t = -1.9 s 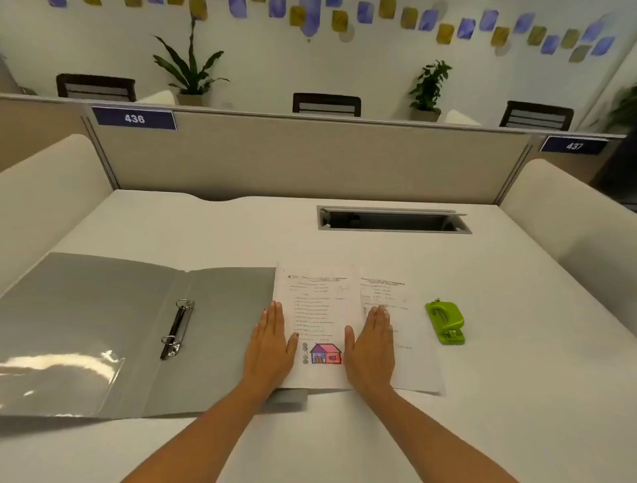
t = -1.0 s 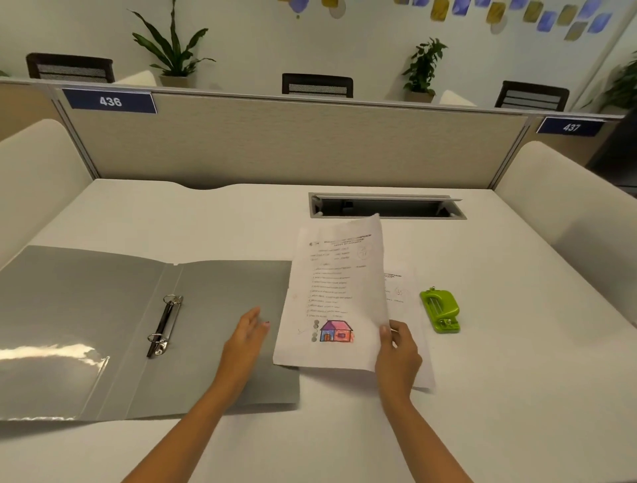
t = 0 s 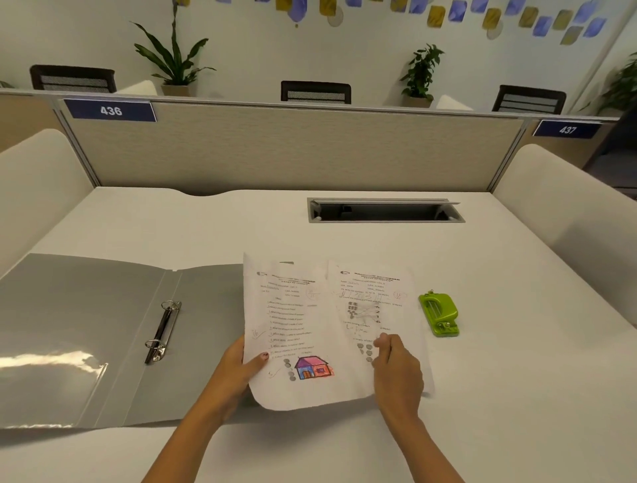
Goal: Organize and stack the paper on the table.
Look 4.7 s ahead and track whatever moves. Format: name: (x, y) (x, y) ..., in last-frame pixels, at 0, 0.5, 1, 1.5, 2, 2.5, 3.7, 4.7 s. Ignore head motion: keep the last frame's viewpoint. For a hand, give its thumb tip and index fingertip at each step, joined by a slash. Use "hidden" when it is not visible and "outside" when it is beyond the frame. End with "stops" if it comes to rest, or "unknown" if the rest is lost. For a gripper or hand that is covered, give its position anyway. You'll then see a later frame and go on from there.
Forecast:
worksheet with colorful house drawing: (297, 334) (274, 334) (258, 332) hidden hidden hidden hidden hidden
worksheet with gray dot pictures: (378, 323) (375, 323) (371, 294) (283, 291) (290, 313) (293, 302) (372, 249) (352, 229)
left hand: (273, 353)/(273, 331) (247, 353)/(247, 328) (233, 351)/(230, 327) (265, 334)/(261, 320) (273, 353)/(262, 317) (238, 318)/(257, 306) (325, 253)/(328, 241) (298, 241)/(307, 233)
right hand: (390, 336)/(379, 343) (394, 360)/(433, 363) (413, 310)/(412, 296) (360, 304)/(353, 307) (367, 323)/(364, 320) (359, 336)/(373, 319) (411, 273)/(410, 267) (397, 299)/(404, 294)

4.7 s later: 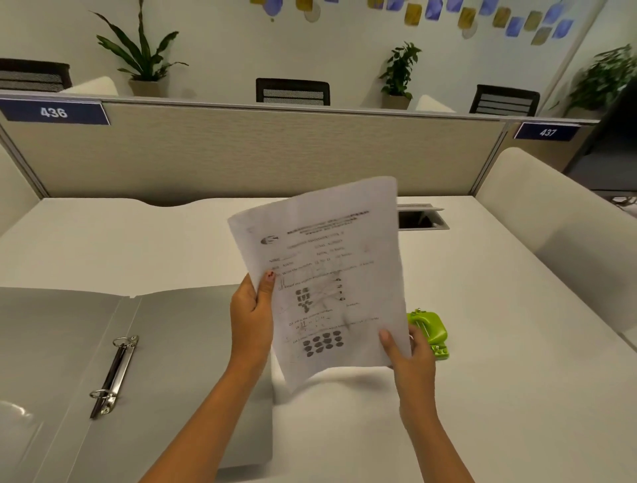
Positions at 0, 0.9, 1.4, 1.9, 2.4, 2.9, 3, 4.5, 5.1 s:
worksheet with gray dot pictures: (326, 281) (332, 300) (347, 309) (353, 305) (354, 324) (340, 305) (320, 295) (338, 306) (293, 329)
left hand: (268, 271)/(278, 260) (264, 296)/(271, 297) (291, 318)/(291, 307) (295, 323)/(294, 313) (287, 315)/(284, 313) (294, 288)/(299, 276) (279, 270)/(275, 248) (279, 300)/(290, 290) (298, 275)/(258, 217)
right hand: (383, 329)/(391, 321) (395, 306)/(394, 303) (402, 336)/(410, 324) (412, 343)/(412, 332) (431, 333)/(452, 322) (376, 292)/(386, 258) (381, 283)/(372, 269) (391, 333)/(385, 335) (385, 312)/(385, 305)

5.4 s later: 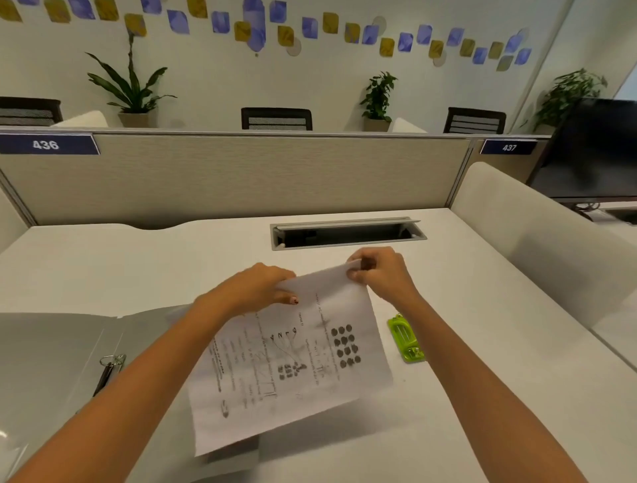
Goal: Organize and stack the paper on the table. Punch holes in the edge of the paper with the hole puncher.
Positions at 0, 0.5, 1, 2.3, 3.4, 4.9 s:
worksheet with gray dot pictures: (285, 355) (310, 324) (337, 348) (361, 354) (362, 361) (367, 356)
left hand: (298, 298)/(300, 288) (276, 291)/(271, 307) (300, 336)/(302, 326) (324, 347)/(329, 341) (324, 352)/(329, 343) (330, 351)/(332, 345)
right hand: (347, 270)/(345, 266) (357, 311)/(371, 301) (382, 346)/(384, 335) (412, 328)/(415, 318) (415, 362)/(427, 359) (432, 336)/(433, 331)

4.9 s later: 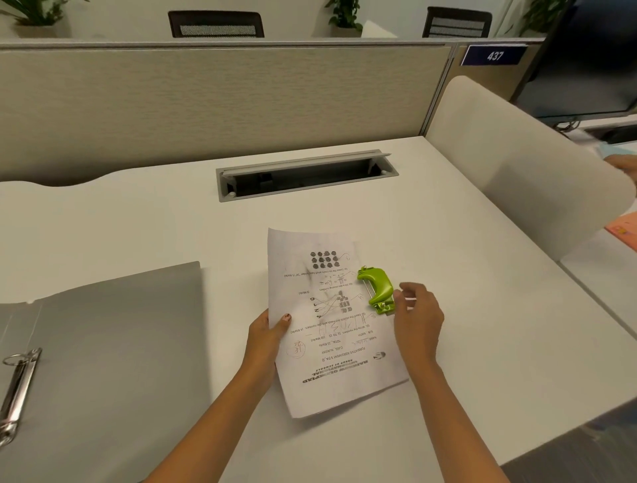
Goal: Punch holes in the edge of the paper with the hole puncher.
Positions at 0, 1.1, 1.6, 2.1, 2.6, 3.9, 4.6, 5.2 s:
left hand: (289, 318)/(292, 309) (292, 308)/(294, 299) (291, 309)/(293, 302) (289, 309)/(292, 301) (287, 308)/(290, 297) (290, 304)/(294, 292) (290, 305)/(292, 298) (288, 307)/(292, 300)
right hand: (400, 291)/(402, 285) (377, 286)/(386, 284) (382, 288)/(390, 292) (382, 288)/(388, 291) (381, 289)/(387, 288) (381, 289)/(386, 289) (381, 292)/(384, 286) (383, 276)/(381, 271)

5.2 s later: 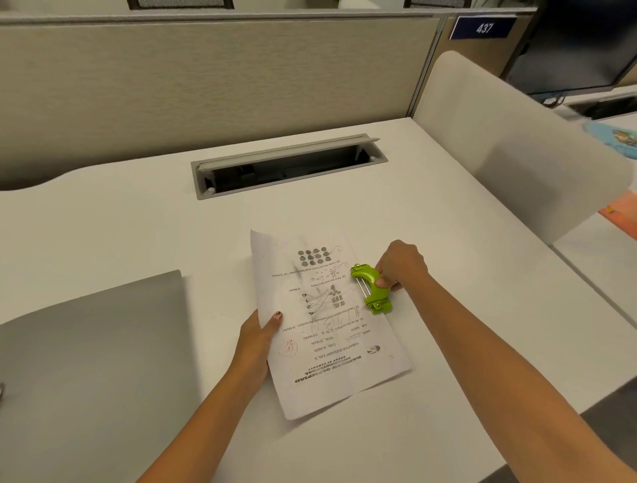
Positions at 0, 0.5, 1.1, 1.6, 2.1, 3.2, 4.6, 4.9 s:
worksheet with gray dot pictures: (322, 321) (319, 322) (318, 321) (311, 320) (308, 319) (303, 320) (249, 320) (244, 318)
left hand: (281, 314)/(284, 305) (277, 321)/(279, 311) (274, 320)/(277, 308) (270, 320)/(274, 309) (265, 322)/(266, 310) (257, 316)/(262, 314) (206, 321)/(211, 316) (200, 316)/(204, 313)
right hand: (379, 273)/(377, 267) (367, 283)/(366, 269) (368, 285)/(369, 272) (358, 281)/(371, 281) (366, 278)/(371, 278) (360, 285)/(358, 283) (360, 281)/(365, 281) (363, 280)/(368, 272)

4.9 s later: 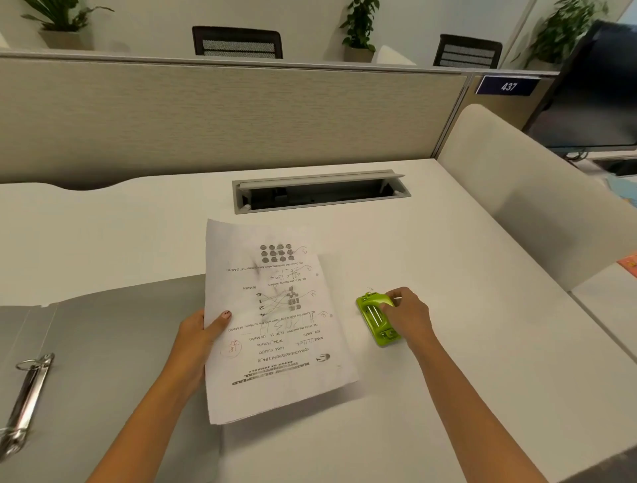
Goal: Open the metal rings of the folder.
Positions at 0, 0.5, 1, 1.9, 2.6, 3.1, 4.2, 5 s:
worksheet with gray dot pictures: (274, 319) (255, 316) (268, 336) (300, 338) (304, 348) stops
metal binder rings: (27, 402) (27, 402) (27, 402) (27, 402) (27, 402) (27, 402) (46, 400) (58, 396)
left hand: (231, 315)/(234, 314) (232, 277)/(239, 283) (243, 275)/(252, 269) (238, 355)/(235, 355) (233, 364)/(233, 355) (143, 396)/(149, 388) outside (2, 433)/(2, 432)
right hand: (381, 302)/(386, 296) (307, 280)/(297, 244) (281, 273)/(283, 264) (363, 334)/(362, 329) (345, 338)/(343, 314) (222, 365)/(211, 351) outside/(5, 434) (43, 417)/(31, 423)

